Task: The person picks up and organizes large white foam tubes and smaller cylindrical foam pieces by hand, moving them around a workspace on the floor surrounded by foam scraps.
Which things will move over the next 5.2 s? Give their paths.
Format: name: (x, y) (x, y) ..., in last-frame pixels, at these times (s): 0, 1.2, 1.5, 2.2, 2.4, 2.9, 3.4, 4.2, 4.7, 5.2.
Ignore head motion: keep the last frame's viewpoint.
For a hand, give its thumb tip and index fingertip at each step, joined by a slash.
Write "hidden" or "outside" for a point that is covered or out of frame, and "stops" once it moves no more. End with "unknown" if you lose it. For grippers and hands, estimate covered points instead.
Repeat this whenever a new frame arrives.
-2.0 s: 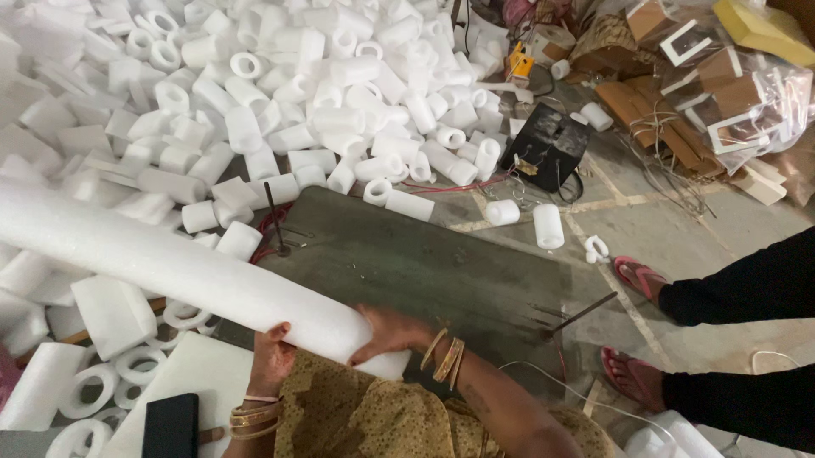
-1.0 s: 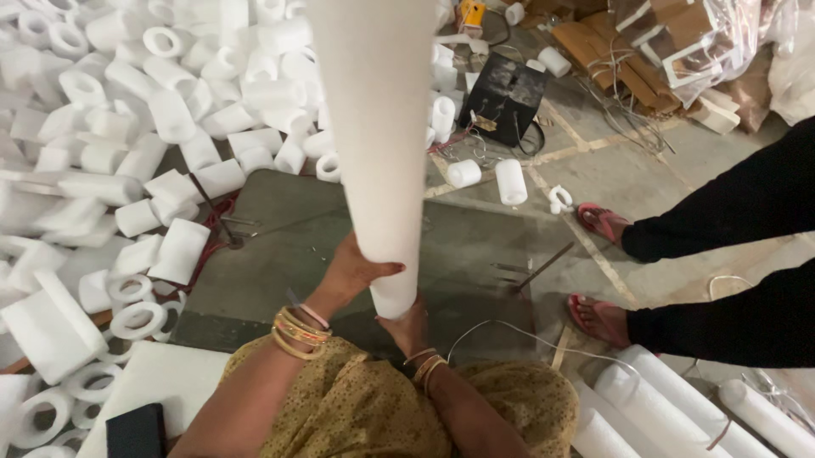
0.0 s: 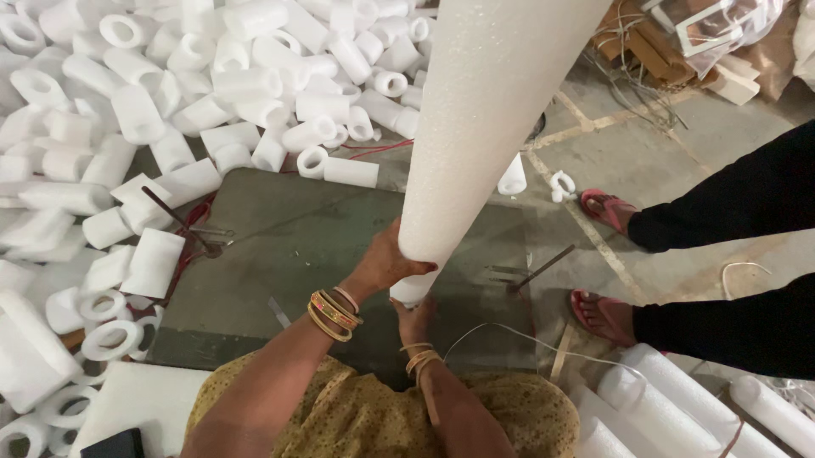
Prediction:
long white foam tube: (478, 127) (438, 113) (437, 113) (423, 113) (421, 113) (439, 113) (471, 115) (500, 120) (483, 123) (459, 122)
left hand: (432, 269)/(416, 216) (426, 225)/(408, 177) (424, 220)/(403, 170) (426, 215)/(403, 170) (428, 212)/(408, 168) (441, 208)/(417, 159) (462, 205)/(435, 160) (487, 205)/(461, 163) (479, 204)/(454, 164) (463, 199)/(438, 155)
right hand: (391, 296)/(414, 281) (384, 275)/(415, 262) (380, 274)/(410, 260) (373, 277)/(409, 261) (374, 274)/(409, 259) (386, 272)/(421, 257) (404, 269)/(436, 258) (424, 268)/(448, 266) (421, 278)/(439, 266) (413, 277)/(427, 260)

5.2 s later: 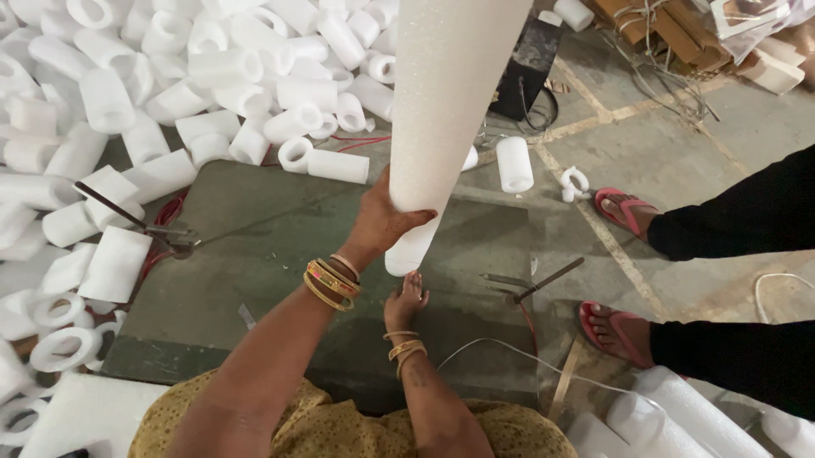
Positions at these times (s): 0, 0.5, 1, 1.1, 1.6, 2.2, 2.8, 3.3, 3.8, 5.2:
long white foam tube: (443, 117) (419, 103) (246, 54) (83, 45) (36, 230) (40, 253) outside (316, 106) (463, 101) (471, 76)
left hand: (433, 214)/(407, 160) (414, 208)/(388, 159) (290, 125)/(281, 82) (213, 151)/(196, 102) (107, 235)/(128, 220) (173, 282)/(191, 260) (182, 307)/(129, 244) (369, 318)/(328, 239) (393, 331)/(375, 250) (401, 258)/(392, 182)
right hand: (396, 285)/(412, 267) (384, 288)/(395, 265) (376, 242)/(426, 201) (350, 261)/(399, 192) (374, 355)/(368, 267) (287, 316)/(299, 226) (310, 359)/(330, 301) (361, 331)/(384, 306) (367, 328)/(387, 309) (373, 286)/(393, 274)

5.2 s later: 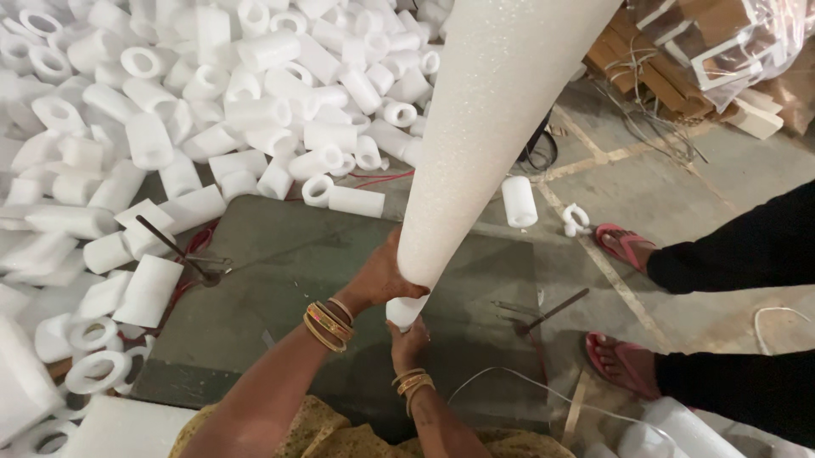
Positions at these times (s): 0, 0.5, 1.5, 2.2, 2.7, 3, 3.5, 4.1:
long white foam tube: (481, 134) (455, 133) (427, 148) (462, 156) (488, 160) (490, 161) (489, 163) (444, 155)
left hand: (424, 293)/(415, 224) (416, 280)/(397, 214) (415, 268)/(393, 207) (443, 265)/(422, 205) (462, 266)/(443, 204) (469, 265)/(451, 205) (469, 264)/(449, 208) (447, 257)/(429, 199)
right hand: (387, 321)/(406, 310) (379, 317)/(398, 306) (378, 312)/(405, 300) (400, 310)/(427, 298) (415, 307)/(440, 297) (420, 308)/(446, 299) (423, 319)/(439, 303) (410, 328)/(426, 303)

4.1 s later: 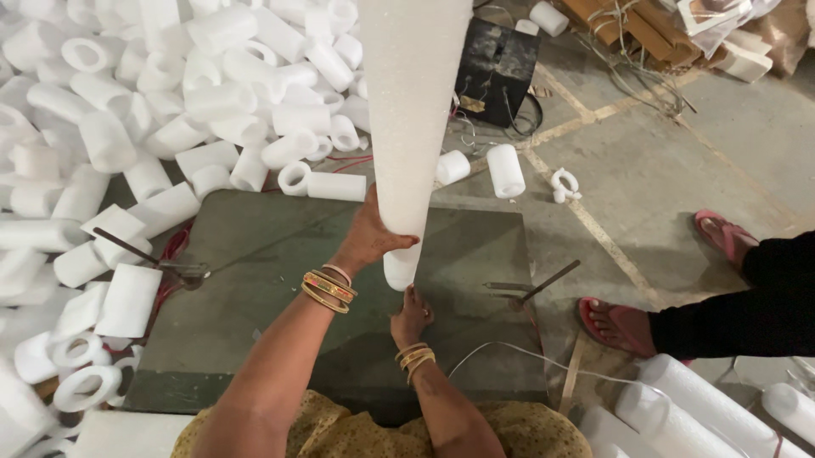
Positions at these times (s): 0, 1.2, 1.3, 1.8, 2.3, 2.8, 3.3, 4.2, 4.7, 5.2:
long white foam tube: (410, 125) (3, 323) outside outside (100, 201) (389, 159) (419, 139) (426, 124) (392, 115) (361, 118)
short white foam cylinder: hidden (413, 387) (365, 232) hidden hidden hidden hidden hidden hidden hidden
left hand: (416, 240)/(392, 178) (117, 323)/(147, 291) (120, 334)/(152, 299) (226, 346)/(222, 330) (253, 357)/(233, 303) (378, 349)/(360, 288) (392, 309)/(371, 251) (399, 259)/(374, 202) (376, 246)/(345, 191) (364, 240)/(336, 195)
right hand: (397, 310)/(412, 283) (366, 307)/(377, 246) (361, 236)/(374, 159) (283, 407)/(281, 311) (344, 374)/(377, 315) (356, 360)/(389, 315) (361, 327)/(395, 299) (362, 300)/(390, 280) (348, 296)/(378, 271) (339, 297)/(369, 272)

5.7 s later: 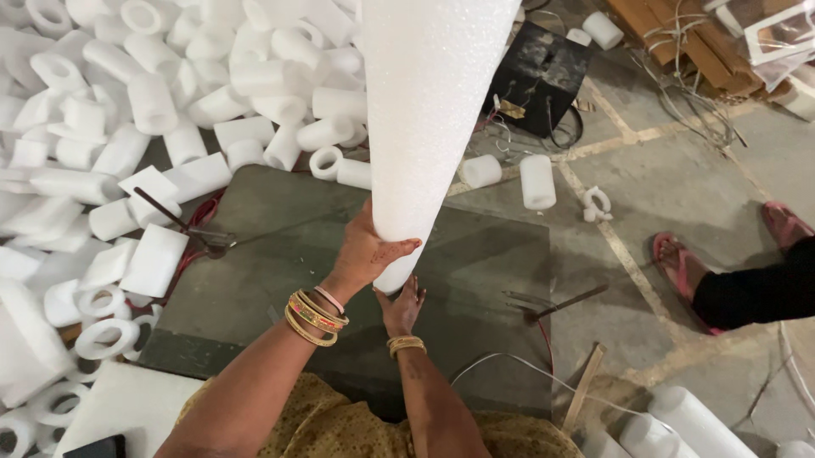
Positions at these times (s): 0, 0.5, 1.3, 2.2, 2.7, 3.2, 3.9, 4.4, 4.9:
long white foam tube: (423, 122) (463, 127) (509, 131) (516, 133) (496, 134) (372, 107) (107, 256) (68, 287) (1, 165)
left hand: (418, 244)/(398, 193) (446, 241)/(426, 189) (484, 241)/(463, 188) (489, 241)/(470, 191) (477, 239)/(456, 190) (417, 191)/(391, 152) (138, 260)/(171, 243) (162, 299)/(187, 275) (252, 327)/(225, 271)
right hand: (374, 290)/(409, 272) (392, 288)/(426, 272) (418, 286)/(452, 276) (417, 301)/(443, 287) (413, 304)/(437, 287) (396, 291)/(408, 273) (397, 339)/(405, 255) (303, 241)/(322, 134) (347, 364)/(357, 302)

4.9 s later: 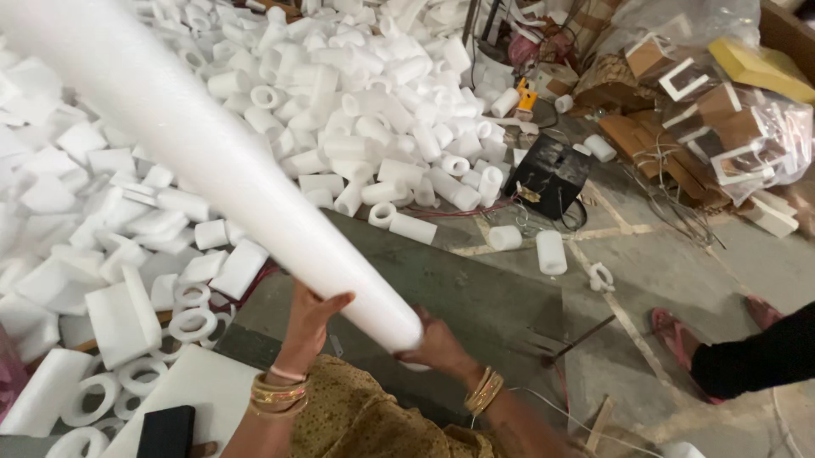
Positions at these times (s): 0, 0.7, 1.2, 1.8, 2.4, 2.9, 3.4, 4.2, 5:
long white foam tube: (204, 159) (530, 187) (571, 181) (546, 185) (486, 182) (468, 177) (495, 181) (526, 190) (506, 186)
left hand: (352, 294)/(329, 255) (474, 334)/(462, 273) (484, 315)/(481, 254) (487, 289)/(482, 236) (467, 274)/(456, 224) (465, 270)/(448, 217) (484, 269)/(467, 221) (511, 276)/(495, 223) (496, 270)/(482, 218)
right hand: (396, 355)/(406, 307) (424, 348)/(452, 333) (430, 335)/(455, 330) (428, 327)/(452, 321) (413, 318)/(436, 310) (406, 315)/(431, 307) (424, 314)/(445, 309) (449, 315)/(470, 313) (443, 331)/(454, 315)

